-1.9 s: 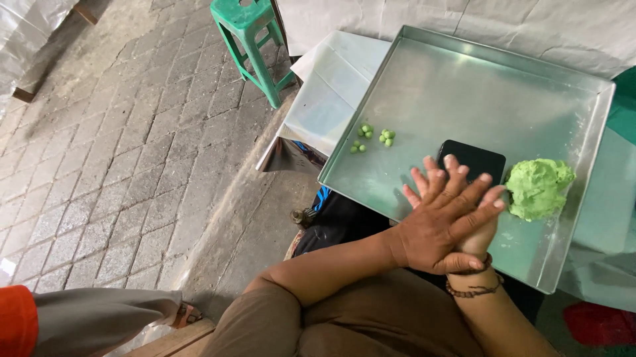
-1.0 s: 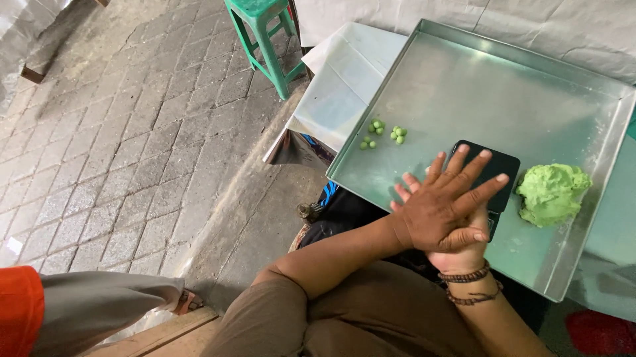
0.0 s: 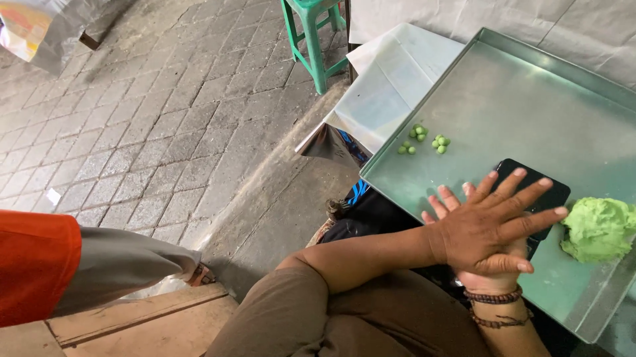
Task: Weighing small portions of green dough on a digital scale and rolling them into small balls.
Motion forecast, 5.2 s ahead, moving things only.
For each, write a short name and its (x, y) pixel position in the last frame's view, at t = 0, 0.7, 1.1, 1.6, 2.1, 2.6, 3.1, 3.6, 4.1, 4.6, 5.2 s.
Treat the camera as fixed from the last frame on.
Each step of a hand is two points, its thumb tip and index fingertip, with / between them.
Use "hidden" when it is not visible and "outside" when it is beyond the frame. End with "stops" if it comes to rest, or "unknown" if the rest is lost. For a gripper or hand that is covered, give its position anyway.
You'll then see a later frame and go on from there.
left hand: (525, 271)/(556, 215) (523, 261)/(549, 206) (520, 259)/(544, 202) (521, 276)/(553, 222) (520, 258)/(546, 200) (505, 217)/(507, 204) (484, 195)/(488, 196) (405, 149)/(405, 153) stops
right hand: (556, 215)/(507, 176) (564, 215)/(509, 165) (548, 210)/(507, 166) (551, 222)/(504, 179) (522, 206)/(484, 168) (506, 204)/(488, 185) (557, 210)/(521, 190) (543, 205)/(512, 189) (540, 206)/(515, 190) (536, 206)/(515, 190) (525, 206)/(510, 191)

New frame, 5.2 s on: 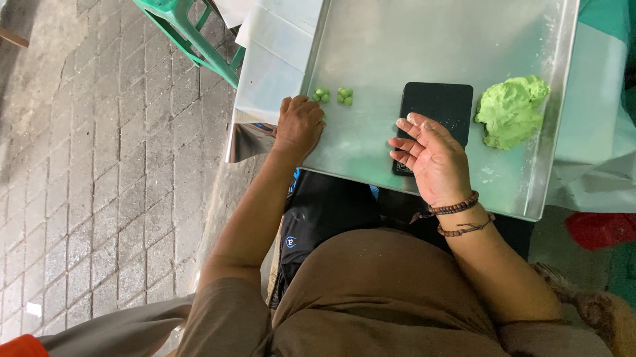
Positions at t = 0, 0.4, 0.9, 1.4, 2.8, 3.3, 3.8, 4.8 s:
left hand: (321, 119)/(318, 117) (324, 123)/(319, 117) (365, 143)/(361, 134) (396, 237)/(398, 235) (405, 227)/(404, 240) (404, 227)/(406, 229) (403, 225)/(400, 232) (415, 225)/(412, 226)
right hand: (427, 126)/(412, 118) (440, 120)/(443, 112) (521, 114)/(535, 112) (526, 116)/(539, 112) (537, 116)/(540, 115) (535, 121)/(545, 128) unknown

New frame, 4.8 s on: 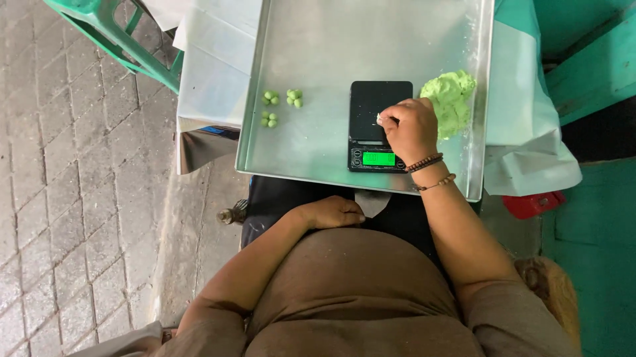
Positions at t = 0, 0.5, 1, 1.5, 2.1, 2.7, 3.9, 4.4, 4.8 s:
right hand: (384, 120)/(382, 118) (421, 109)/(421, 104) (426, 117)/(425, 112) (427, 115)/(424, 110) (416, 113)/(409, 108) (376, 113)/(372, 106) (426, 117)/(427, 114) (421, 102)/(416, 98) (387, 115)/(380, 104)

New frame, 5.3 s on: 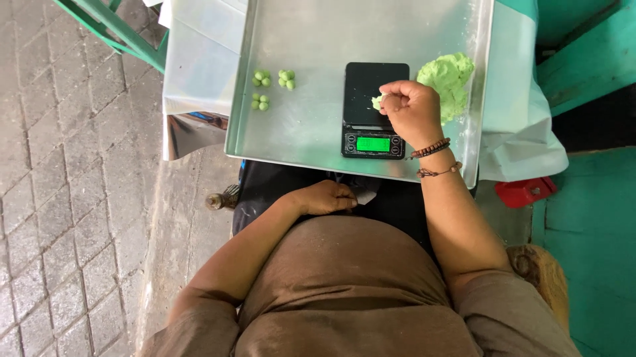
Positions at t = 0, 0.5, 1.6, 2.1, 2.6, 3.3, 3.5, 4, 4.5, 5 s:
small piece of green dough: (377, 103) (377, 103) (377, 103) (377, 103) (377, 103) (379, 116) (344, 115) hidden hidden hidden
left hand: (358, 202)/(356, 203) (361, 204)/(359, 205) (358, 210)/(358, 212) (360, 208)/(361, 210) (360, 212)/(362, 212) (356, 197)/(365, 192) (334, 122)/(334, 104) (318, 98)/(333, 82) (406, 206)/(423, 131) (400, 183)/(407, 110)
right hand: (391, 100)/(381, 91) (387, 104)/(383, 96) (408, 92)/(408, 85) (467, 97)/(470, 82) (416, 97)/(413, 82) (388, 114)/(382, 107) (354, 113)/(359, 102) (355, 126)/(335, 112) (428, 118)/(368, 72) (414, 152)/(377, 99)

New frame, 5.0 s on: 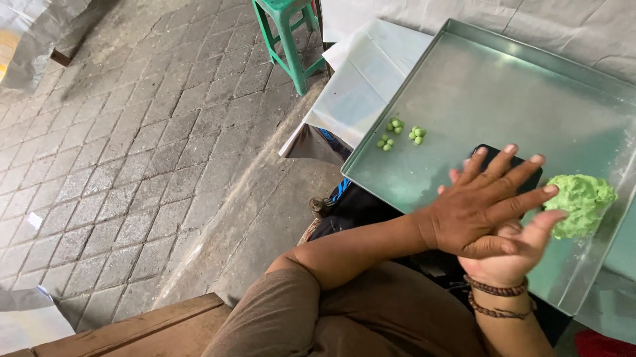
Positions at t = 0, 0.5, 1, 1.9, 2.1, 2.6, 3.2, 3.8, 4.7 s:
left hand: (514, 256)/(549, 195) (516, 288)/(561, 229) (514, 272)/(556, 213) (515, 288)/(557, 231) (513, 261)/(545, 202) (508, 283)/(549, 227) (515, 264)/(546, 197) (516, 267)/(552, 203) (518, 268)/(548, 202)
right hand: (554, 231)/(528, 174) (569, 218)/(514, 166) (525, 219)/(478, 168) (550, 218)/(493, 172) (548, 218)/(495, 162) (582, 203)/(516, 159) (585, 208)/(517, 155) (548, 200)/(491, 152) (546, 260)/(549, 200)

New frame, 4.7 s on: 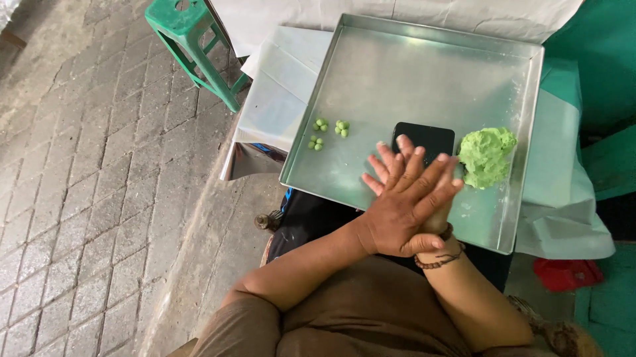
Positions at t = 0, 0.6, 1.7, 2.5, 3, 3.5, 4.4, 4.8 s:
left hand: (439, 234)/(447, 168) (432, 225)/(437, 162) (429, 225)/(437, 163) (439, 235)/(447, 166) (439, 235)/(451, 166) (430, 219)/(433, 155) (443, 244)/(454, 178) (441, 241)/(449, 174)
right hand: (456, 221)/(446, 166) (448, 211)/(438, 156) (447, 164)/(395, 136) (444, 159)/(388, 134) (456, 154)/(396, 128) (455, 162)/(394, 136) (452, 162)/(398, 137) (439, 165)/(385, 139)

